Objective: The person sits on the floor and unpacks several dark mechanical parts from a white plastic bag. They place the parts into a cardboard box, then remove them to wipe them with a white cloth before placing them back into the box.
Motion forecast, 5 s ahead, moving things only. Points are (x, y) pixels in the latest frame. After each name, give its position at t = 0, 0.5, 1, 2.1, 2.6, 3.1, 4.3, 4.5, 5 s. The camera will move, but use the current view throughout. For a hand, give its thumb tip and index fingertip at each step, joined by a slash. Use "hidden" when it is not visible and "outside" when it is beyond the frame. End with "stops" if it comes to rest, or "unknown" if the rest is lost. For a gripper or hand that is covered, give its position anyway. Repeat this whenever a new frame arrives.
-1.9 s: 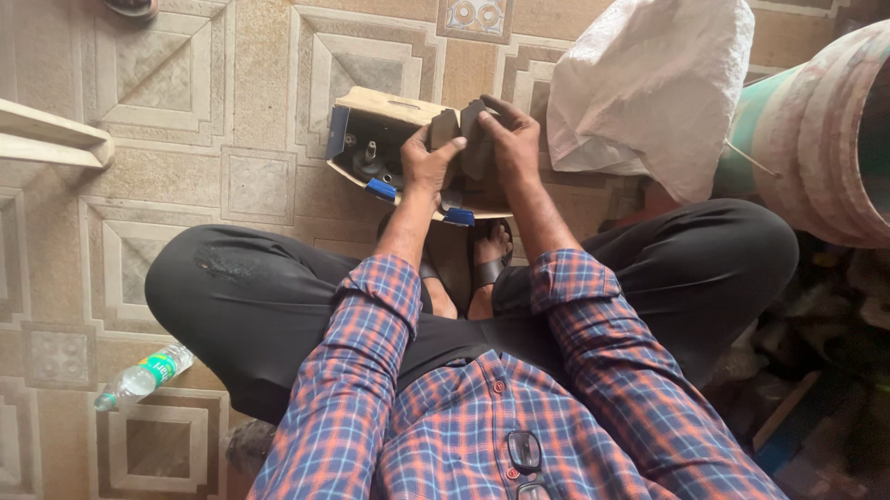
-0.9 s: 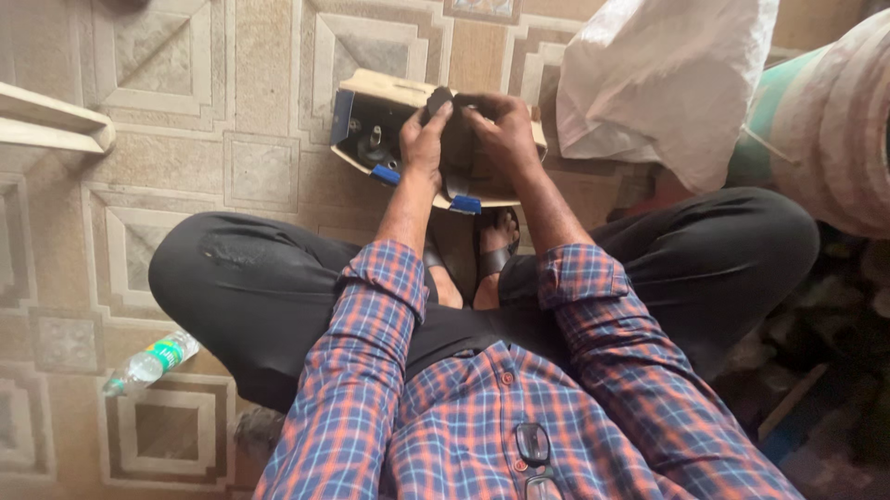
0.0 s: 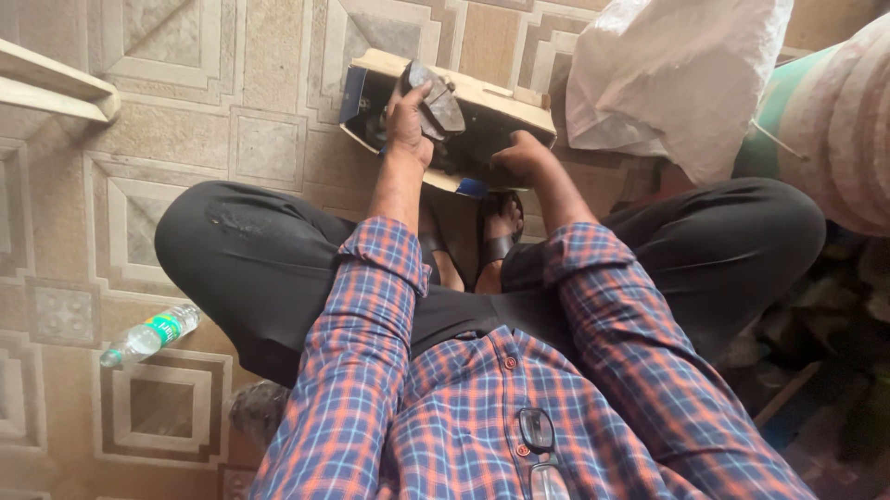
dark brake pad: (437, 101) (418, 110) (453, 112) (445, 126) (410, 102) (421, 96) (419, 97) (416, 94) (419, 105)
dark brake pad: hidden (505, 131) (486, 120) (479, 126) (489, 140) hidden hidden hidden hidden
left hand: (425, 83)/(425, 64) (424, 90)/(405, 69) (472, 115)/(457, 80) (448, 103)/(446, 86) (398, 77)/(400, 66) (408, 58)/(408, 48) (402, 63)/(405, 54) (402, 68)/(402, 56) (409, 81)/(409, 69)
right hand: (492, 160)/(508, 142) (503, 119)/(496, 114) (494, 116)/(492, 94) (486, 125)/(489, 85) (496, 129)/(490, 121) (457, 344)/(429, 287) (484, 162)/(484, 142) (473, 143)/(485, 136) (479, 144)/(481, 147)

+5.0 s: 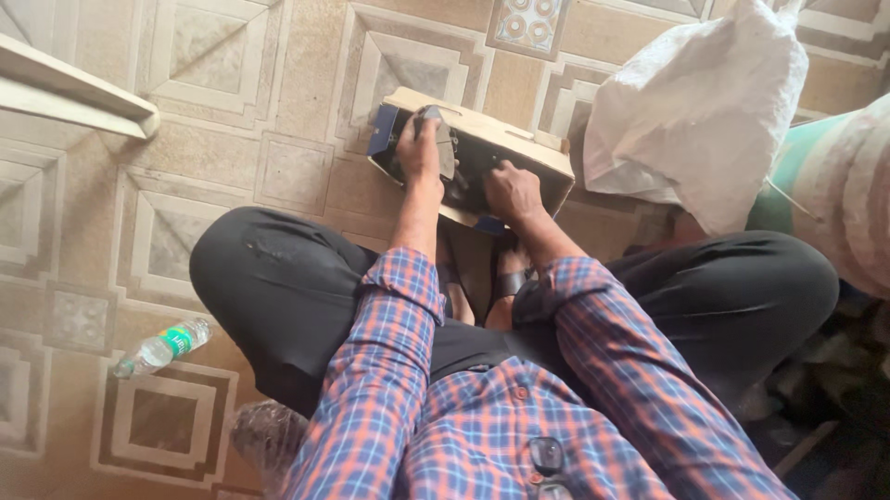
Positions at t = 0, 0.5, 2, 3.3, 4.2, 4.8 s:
cardboard box with blue sides: (470, 161) (470, 161) (470, 161) (470, 161) (482, 143) (494, 133)
dark brake pad: (439, 143) (464, 148) hidden hidden hidden hidden
dark metal part with shaft: hidden (502, 151) (504, 145) (491, 187) hidden hidden
left hand: (433, 121)/(434, 110) (466, 116)/(469, 109) (474, 107)/(471, 141) (437, 90)/(430, 104) (438, 120)/(427, 134) (418, 133)/(380, 156)
right hand: (491, 184)/(493, 187) (533, 147)/(537, 143) (525, 152)/(534, 99) (501, 168)/(525, 178) (503, 200)/(507, 199) (593, 116)/(603, 123)

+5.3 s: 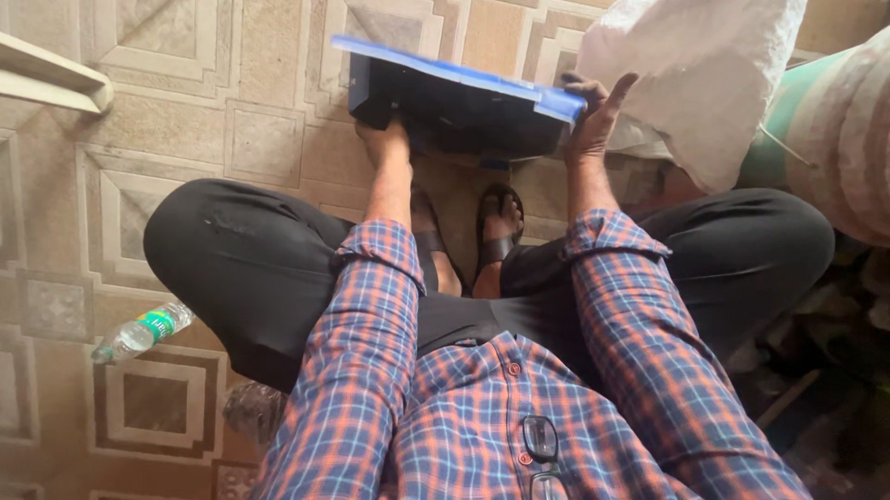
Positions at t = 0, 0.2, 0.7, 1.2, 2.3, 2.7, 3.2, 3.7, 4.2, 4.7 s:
cardboard box with blue sides: (462, 100) (468, 90) (471, 81) (462, 92) outside (884, 475) (658, 391) (698, 383) hidden hidden
left hand: (397, 112)/(358, 112) (382, 86)/(332, 85) (382, 92)/(339, 94) (397, 123)/(364, 97) outside/(869, 34) (826, 379)/(870, 323) outside (500, 143)/(508, 73) (209, 318)/(77, 260) (155, 300)/(135, 256)
right hand: (636, 80)/(576, 85) (626, 89)/(588, 74) (555, 97)/(567, 74) (566, 121)/(566, 93) outside outside (642, 477)/(649, 462) (681, 406)/(684, 410) (690, 171)/(701, 150) (380, 46)/outside

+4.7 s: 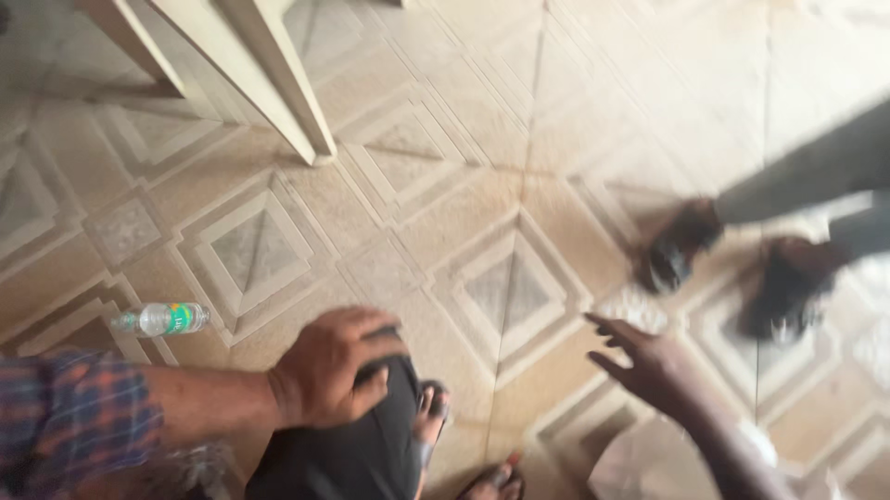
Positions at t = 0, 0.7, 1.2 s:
left hand: (383, 371)/(398, 338) outside outside
right hand: (589, 356)/(583, 308) outside outside

